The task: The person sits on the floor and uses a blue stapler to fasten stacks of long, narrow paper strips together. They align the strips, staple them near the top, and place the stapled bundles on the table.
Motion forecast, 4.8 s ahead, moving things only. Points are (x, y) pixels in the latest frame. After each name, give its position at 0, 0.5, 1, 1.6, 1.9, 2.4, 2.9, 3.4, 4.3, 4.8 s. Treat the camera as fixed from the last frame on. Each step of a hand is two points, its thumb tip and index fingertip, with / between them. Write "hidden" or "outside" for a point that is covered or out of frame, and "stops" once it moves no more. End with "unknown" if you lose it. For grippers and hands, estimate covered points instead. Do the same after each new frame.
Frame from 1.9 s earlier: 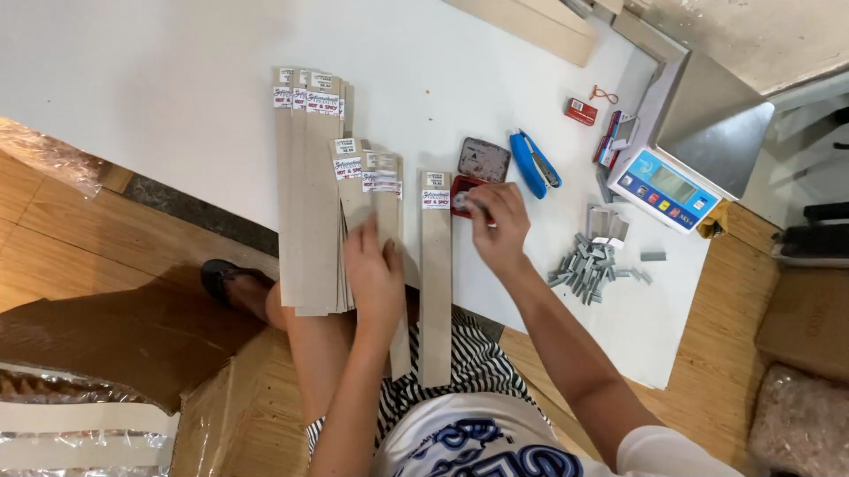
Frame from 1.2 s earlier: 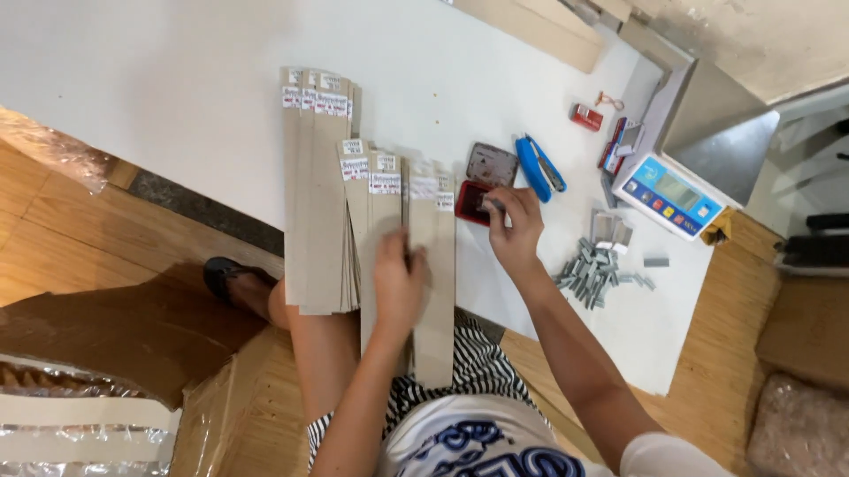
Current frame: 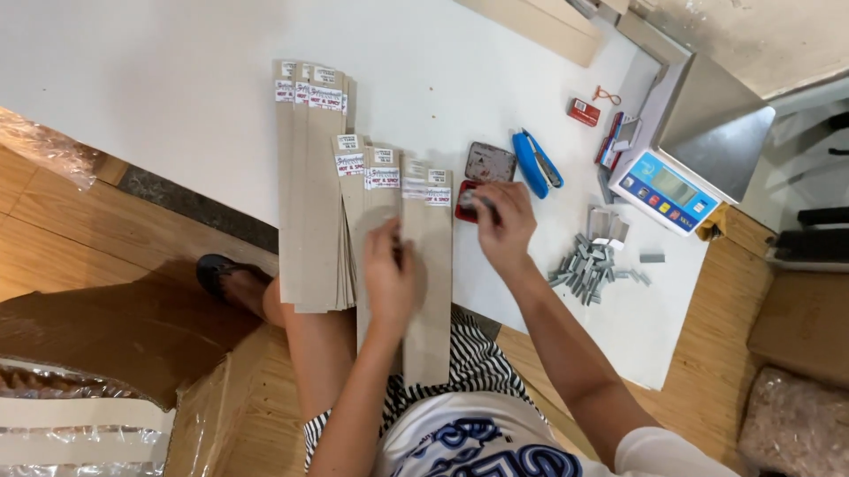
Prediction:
small rubber stamp: (475, 201) (478, 198) (438, 203) (488, 202) (440, 204) (490, 206) (453, 202) (487, 200) (491, 198) (454, 206)
thick stack of labeled paper strips: (310, 187) (310, 187) (310, 187) (310, 187) (310, 187) (310, 187) (310, 187) (310, 187) (278, 155) (275, 151)
loose bundle of labeled paper strips: (378, 254) (378, 254) (384, 258) (381, 257) (385, 257) (383, 258) (383, 258) (382, 259) (352, 210) (347, 209)
left hand: (408, 243)/(397, 221) (445, 260)/(420, 225) (380, 236)/(368, 209) (416, 247)/(405, 219) (396, 245)/(382, 212) (432, 254)/(418, 224) (429, 247)/(411, 219) (402, 242)/(391, 219) (380, 202)/(374, 182) (445, 257)/(434, 231)
right hand: (473, 194)/(474, 194) (479, 193)/(482, 190) (436, 198)/(436, 196) (483, 195)/(484, 193) (439, 203)/(435, 201) (487, 198)/(487, 198) (449, 194)/(450, 192) (483, 193)/(486, 190) (486, 191)/(487, 188) (450, 198)/(451, 195)

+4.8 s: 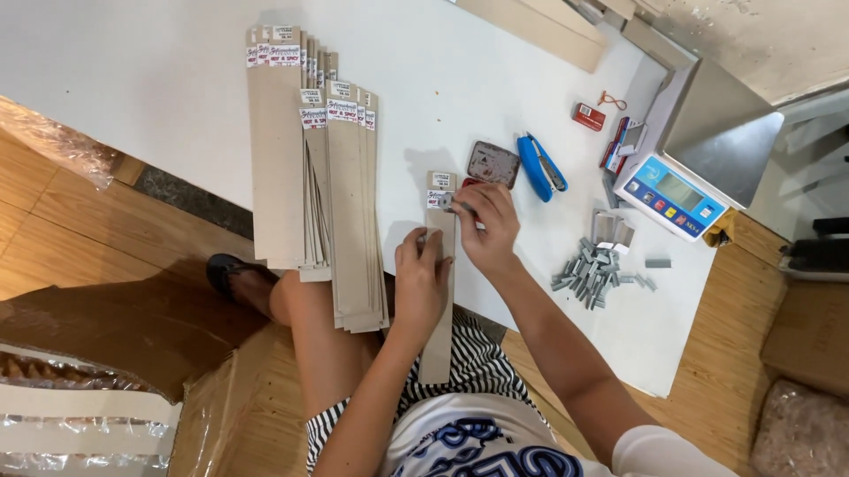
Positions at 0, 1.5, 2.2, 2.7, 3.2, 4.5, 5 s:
small rubber stamp: (456, 207) (472, 200) (451, 206) (492, 201) (458, 201) (446, 203) (467, 194)
loose bundle of labeled paper strips: (356, 207) (356, 207) (356, 207) (356, 207) (356, 207) (358, 239) (358, 244)
left hand: (448, 258)/(438, 232) (447, 263)/(423, 230) (388, 239)/(382, 226) (449, 267)/(424, 228) (387, 237)/(376, 222) (357, 240)/(343, 221) (446, 273)/(421, 234)
right hand: (452, 199)/(454, 196) (474, 195)/(477, 194) (451, 202)/(451, 198) (489, 194)/(491, 191) (455, 197)/(458, 195) (439, 198)/(439, 195) (468, 190)/(469, 189)

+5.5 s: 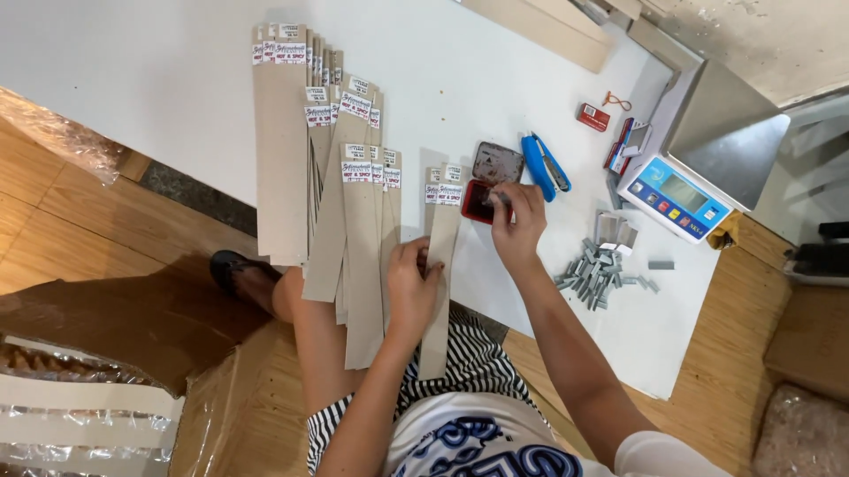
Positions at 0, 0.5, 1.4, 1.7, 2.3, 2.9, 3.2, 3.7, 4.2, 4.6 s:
small rubber stamp: (494, 200) (495, 199) (479, 200) (449, 196) (466, 189) (452, 201) (437, 200) (495, 198) (489, 195) (445, 196)
left hand: (438, 264)/(428, 242) (411, 247)/(403, 234) (445, 260)/(441, 235) (446, 261)/(440, 234) (443, 261)/(439, 233) (395, 240)/(388, 213) (371, 240)/(360, 210) (448, 271)/(418, 231) (418, 251)/(409, 236) (362, 237)/(347, 210)
right hand: (495, 191)/(496, 188) (496, 192)/(496, 188) (479, 197)/(483, 192) (446, 192)/(447, 189) (470, 185)/(470, 179) (449, 195)/(450, 191) (434, 198)/(433, 195) (490, 194)/(490, 193) (487, 191)/(489, 185) (442, 191)/(443, 184)

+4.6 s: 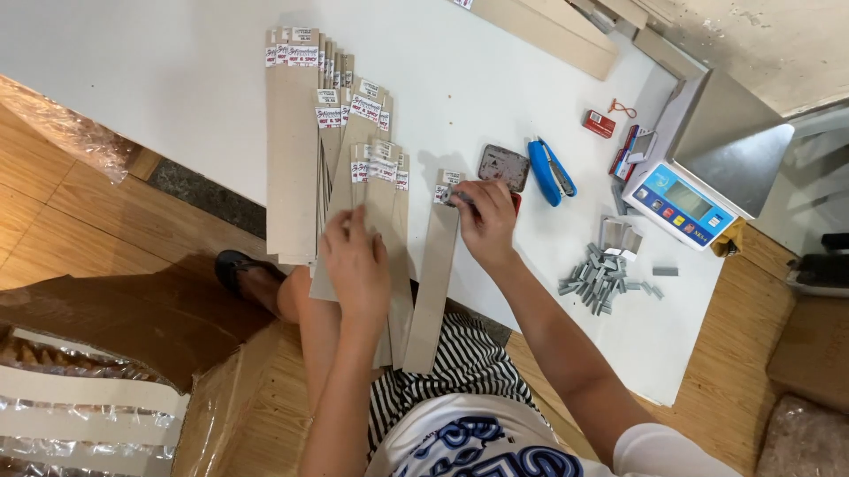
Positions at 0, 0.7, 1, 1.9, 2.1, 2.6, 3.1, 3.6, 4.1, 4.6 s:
small rubber stamp: (455, 197) (505, 199) (501, 196) (435, 192) (474, 188) (486, 195) (440, 198) (498, 195) (512, 186) (527, 208)
left hand: (372, 237)/(358, 209) (449, 270)/(425, 230) (426, 249)/(407, 232) (416, 243)/(399, 233) (419, 245)/(401, 232) (377, 235)/(354, 216) (426, 264)/(409, 227) (444, 274)/(420, 232) (442, 272)/(435, 237) (402, 254)/(361, 208)
right hand: (451, 193)/(454, 186) (502, 197)/(505, 191) (497, 190)/(501, 182) (431, 188)/(430, 182) (474, 183)/(476, 178) (483, 191)/(485, 183) (435, 193)/(435, 188) (498, 191)/(502, 185) (506, 186)/(515, 172) (539, 189)/(551, 170)

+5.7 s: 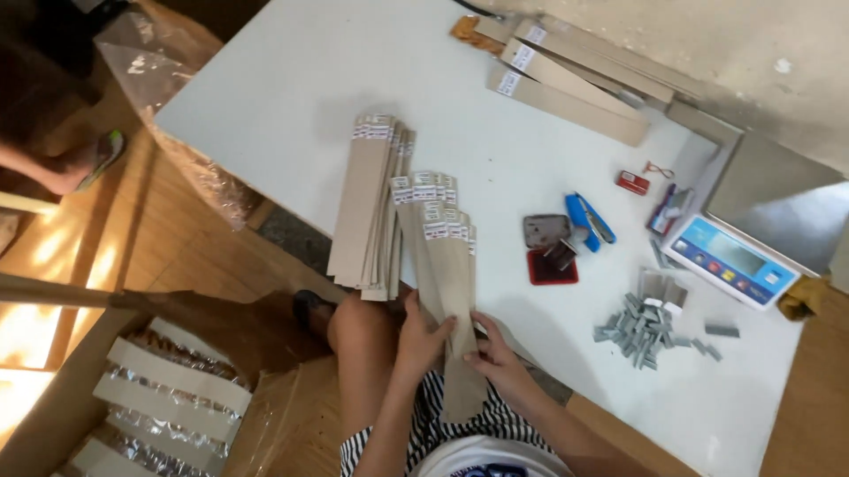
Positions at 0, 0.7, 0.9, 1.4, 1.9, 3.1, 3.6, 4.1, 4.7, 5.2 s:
small rubber stamp: (560, 256) (560, 256) (560, 256) (560, 256) (550, 242) (683, 313) (738, 333) (714, 315) stops
red ink pad tin: (549, 249) (549, 249) (549, 249) (549, 249) (546, 259) (699, 324) (756, 352) (747, 340) (761, 345) (761, 345)
loose bundle of labeled paper strips: (448, 291) (456, 249) (460, 269) (461, 270) (454, 267) (458, 261) (449, 253) (457, 262) (461, 230) (366, 204)
left hand: (455, 315)/(415, 288) (452, 290)/(440, 254) (446, 281)/(433, 270) (458, 300)/(443, 280) (451, 331)/(430, 313) (489, 305)/(462, 260) (479, 277)/(439, 233) (476, 276)/(450, 257) (459, 255)/(446, 229) (381, 197)/(346, 185)
right hand: (466, 352)/(472, 312) (490, 349)/(483, 326) (513, 322)/(508, 307) (577, 241)/(565, 234) (560, 222)/(555, 225) (687, 329)/(696, 310) (749, 353)/(751, 343) (726, 346)/(743, 325) (694, 319)/(691, 309) (521, 350)/(514, 348)

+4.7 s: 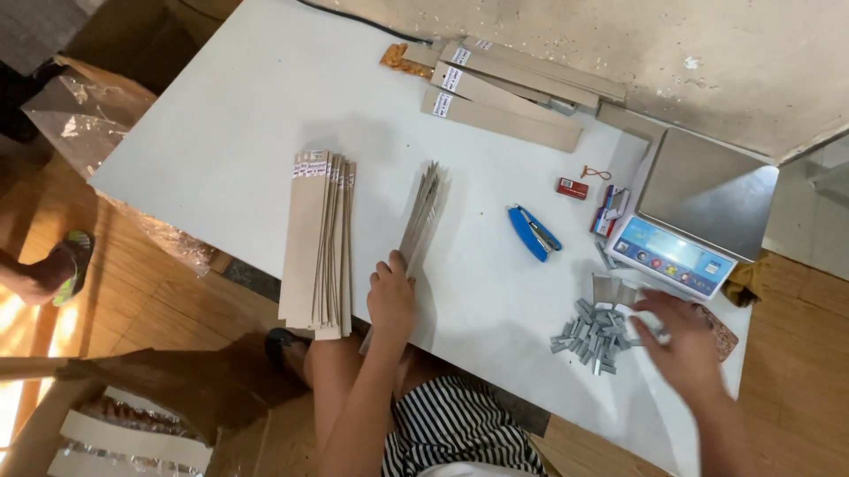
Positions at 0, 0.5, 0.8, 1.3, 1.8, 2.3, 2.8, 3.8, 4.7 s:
thick stack of labeled paper strips: (318, 244) (325, 238) (363, 258) (442, 307) (446, 311) (347, 230) (341, 228) (320, 255) (320, 255)
loose bundle of labeled paper strips: (413, 252) (311, 238) (359, 258) (441, 307) (447, 312) (347, 230) (341, 229) (356, 311) (340, 385)
single labeled paper strip: hidden hidden hidden hidden hidden (431, 325) (434, 298) (424, 265) (411, 330)
left hand: (408, 279)/(392, 254) (318, 233)/(285, 223) (375, 270)/(334, 242) (458, 320)/(408, 298) (463, 345)/(413, 307) (358, 259)/(337, 214) (356, 243)/(324, 208) (375, 320)/(348, 290) (360, 405)/(342, 384)
right hand: (635, 318)/(632, 308) (476, 369)/(470, 367) (450, 346)/(445, 331) (440, 357)/(442, 327) (433, 375)/(428, 352) (447, 351)/(436, 340) (425, 312)/(427, 290) (420, 278)/(443, 238) (418, 335)/(424, 306)

